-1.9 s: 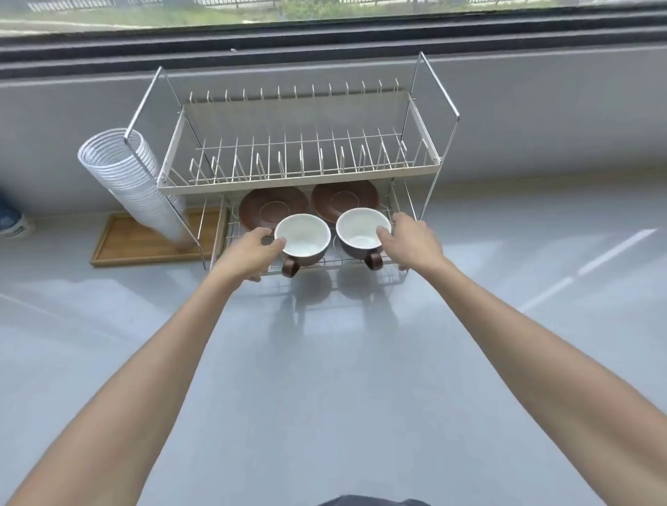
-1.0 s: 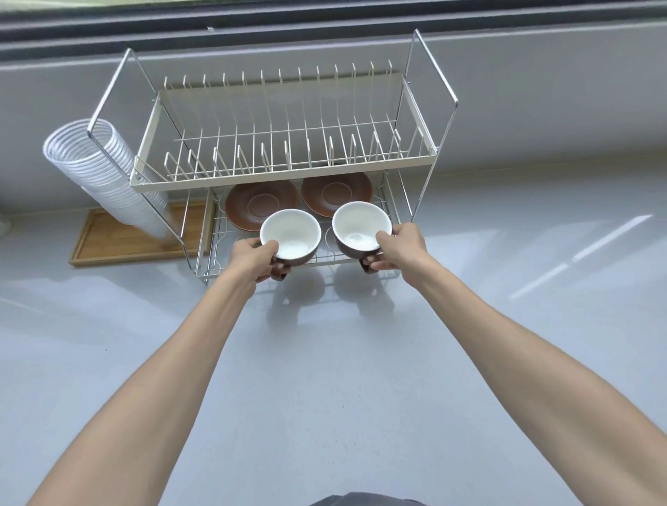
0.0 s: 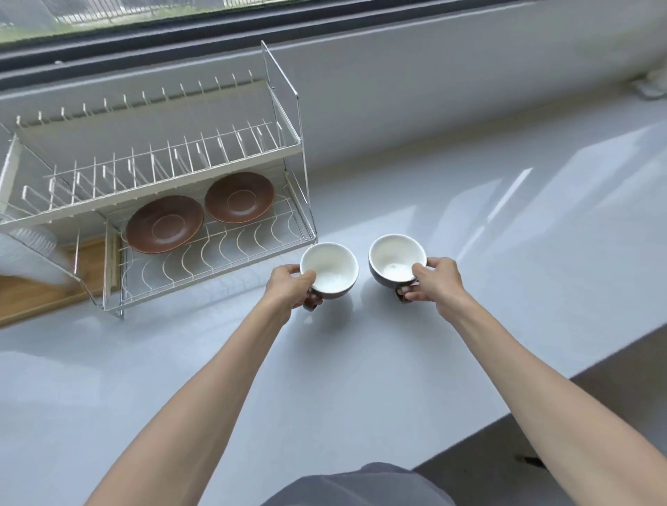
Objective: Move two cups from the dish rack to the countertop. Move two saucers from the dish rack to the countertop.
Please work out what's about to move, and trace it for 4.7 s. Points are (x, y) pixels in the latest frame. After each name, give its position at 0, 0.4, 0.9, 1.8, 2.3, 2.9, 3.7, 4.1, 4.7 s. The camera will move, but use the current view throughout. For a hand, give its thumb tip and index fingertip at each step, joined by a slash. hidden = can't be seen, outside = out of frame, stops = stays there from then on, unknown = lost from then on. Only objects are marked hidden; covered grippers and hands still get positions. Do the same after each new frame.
brown cup with white interior: (329, 270) (360, 244) (368, 234) stops
brown cup with white interior: (397, 260) (425, 247) (426, 235) stops
brown saucer: (240, 198) (240, 198) (240, 198) (240, 198) (240, 198) (240, 198) (240, 198) (242, 201) (240, 221)
left hand: (307, 281)/(304, 271) (344, 254)/(335, 246) (353, 245)/(344, 239) (304, 257)/(304, 253) (234, 277)/(236, 263) (210, 241)/(211, 227) (220, 194)/(203, 186) (223, 196)/(201, 181) (211, 221)/(203, 206)
right hand: (419, 274)/(414, 267) (443, 263)/(438, 254) (444, 252)/(438, 246) (409, 251)/(411, 251) (313, 251)/(317, 247) (264, 215)/(267, 210) (249, 190)/(266, 191) (271, 191)/(271, 191) (279, 219)/(275, 204)

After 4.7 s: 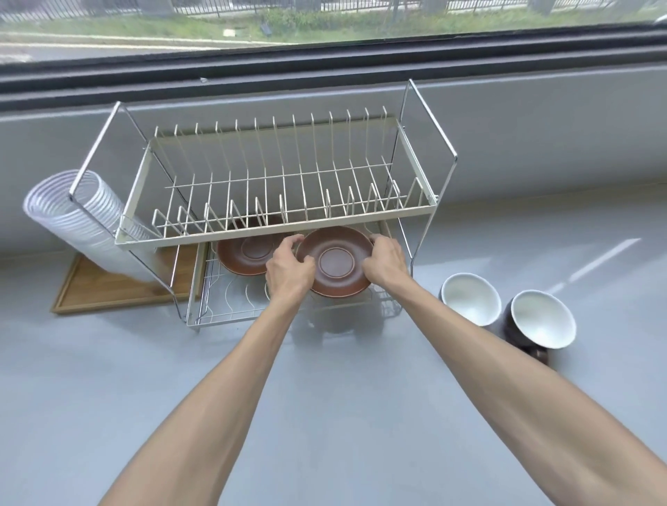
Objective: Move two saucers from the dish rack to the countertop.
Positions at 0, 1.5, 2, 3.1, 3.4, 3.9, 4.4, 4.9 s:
brown saucer: (336, 262) (529, 435) (540, 428) (541, 417) stops
left hand: (308, 258)/(301, 238) (537, 405)/(520, 391) (547, 398)/(530, 390) (475, 406)/(464, 384) (379, 377)/(375, 349) (238, 304)/(230, 282) (229, 253)/(217, 253) (234, 236)/(218, 240)
right hand: (374, 266)/(370, 245) (576, 444)/(565, 421) (587, 440)/(576, 423) (548, 417)/(543, 401) (451, 376)/(450, 358) (322, 292)/(324, 274) (277, 251)/(287, 239) (272, 235)/(288, 236)

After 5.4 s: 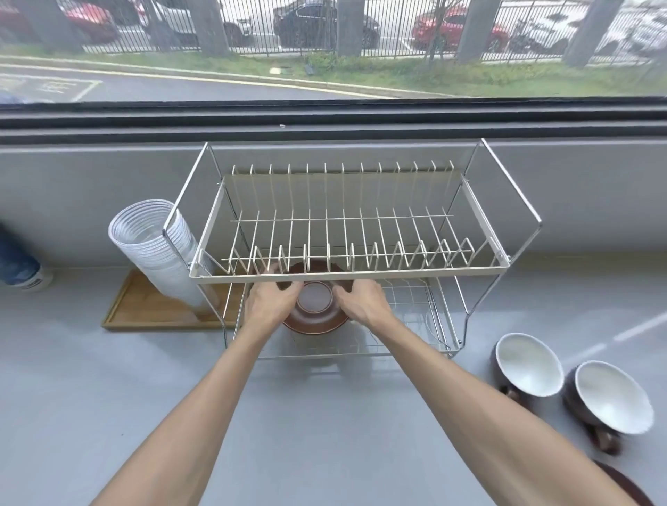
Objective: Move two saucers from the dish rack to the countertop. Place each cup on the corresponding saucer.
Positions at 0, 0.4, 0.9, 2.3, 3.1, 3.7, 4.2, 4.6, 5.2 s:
brown cup with white interior: (609, 400) (609, 400) (609, 400) (609, 400) (609, 400) (609, 400) (613, 403) (647, 432) outside
brown saucer: (315, 297) (343, 341) (421, 465) (478, 474) (475, 468) stops
left hand: (305, 275)/(284, 271) (334, 318)/(323, 303) (423, 444)/(406, 415) (482, 455)/(459, 428) (640, 421)/(616, 381) (619, 404)/(590, 366) (603, 405)/(591, 400) (641, 432)/(614, 400) outside/(622, 492)
right hand: (337, 284)/(347, 300) (378, 335)/(380, 332) (451, 458)/(463, 474) (523, 481)/(520, 471) (666, 431)/outside (641, 410)/(654, 391) (662, 434)/(636, 413) outside outside

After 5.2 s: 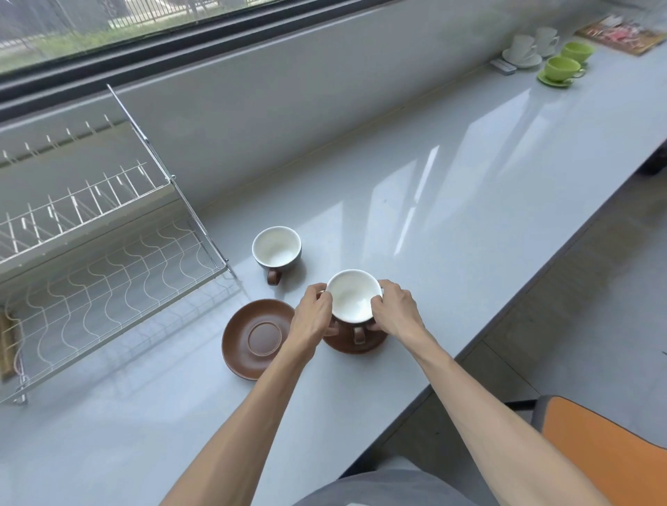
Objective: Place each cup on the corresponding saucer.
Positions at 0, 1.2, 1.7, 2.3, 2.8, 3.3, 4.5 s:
brown cup with white interior: (277, 249) (277, 249) (277, 249) (278, 248) (276, 253) (264, 275) (256, 332)
left hand: (326, 299)/(332, 289) (317, 303)/(318, 292) (259, 265)/(252, 256) (256, 252)/(251, 246) (251, 261)/(253, 249) (249, 283)/(246, 274) (235, 340)/(233, 330)
right hand: (384, 303)/(376, 292) (381, 288)/(380, 282) (316, 258)/(321, 242) (297, 240)/(299, 236) (302, 249)/(298, 247) (293, 274)/(288, 273) (287, 322)/(281, 311)

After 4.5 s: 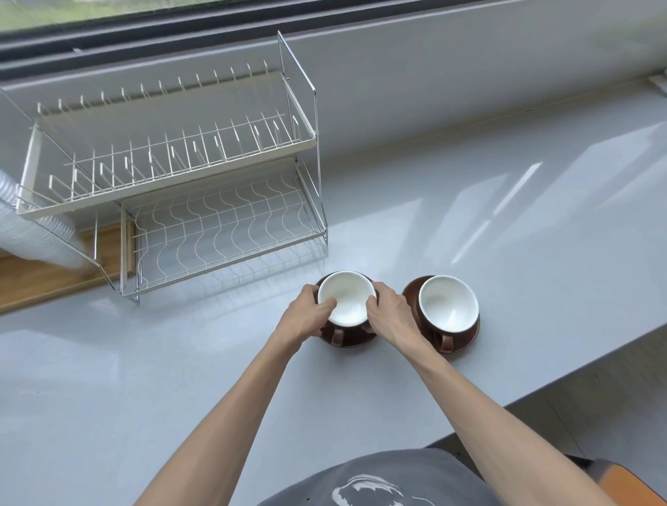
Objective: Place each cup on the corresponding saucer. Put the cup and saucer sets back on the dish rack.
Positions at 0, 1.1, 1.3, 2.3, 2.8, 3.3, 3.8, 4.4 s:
brown cup with white interior: (347, 302) (337, 302) (324, 293) (259, 205) (260, 189) stops
brown saucer: (346, 321) (339, 322) (328, 314) (269, 226) (268, 208) (271, 207) (269, 204) (264, 202)
left hand: (332, 303)/(326, 293) (314, 296)/(316, 291) (298, 295)/(299, 287) (232, 210)/(231, 208) (235, 192)/(229, 199) (241, 185)/(241, 192) (239, 189)/(244, 202) (235, 204)/(233, 206)
right hand: (378, 301)/(370, 288) (363, 289)/(355, 288) (348, 275)/(339, 276) (277, 182)/(269, 193) (271, 169)/(273, 179) (280, 172)/(282, 177) (277, 169)/(281, 181) (274, 188)/(277, 188)

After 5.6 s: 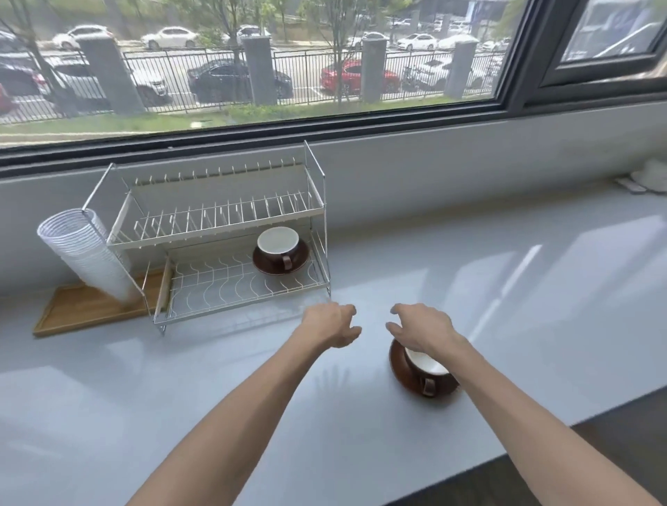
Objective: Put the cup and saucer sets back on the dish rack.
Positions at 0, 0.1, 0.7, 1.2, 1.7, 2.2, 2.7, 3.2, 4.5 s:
brown cup with white interior: (428, 363) (428, 363) (432, 351) (426, 351) (367, 327) (269, 316) (214, 287) (207, 261) (210, 260)
brown saucer: (422, 373) (422, 373) (430, 371) (425, 371) (368, 347) (273, 338) (220, 306) (210, 277) (214, 273)
left hand: (357, 324)/(350, 309) (374, 324)/(365, 311) (415, 338)/(410, 344) (404, 344)/(399, 338) (344, 326)/(341, 319) (243, 309)/(247, 310) (190, 280)/(196, 281) (181, 261)/(191, 268) (193, 253)/(196, 256)
right hand: (393, 319)/(396, 311) (412, 322)/(415, 311) (458, 341)/(456, 339) (451, 340)/(438, 342) (390, 311)/(381, 316) (294, 298)/(287, 310) (240, 272)/(233, 284) (231, 250)/(229, 265) (224, 246)/(228, 256)

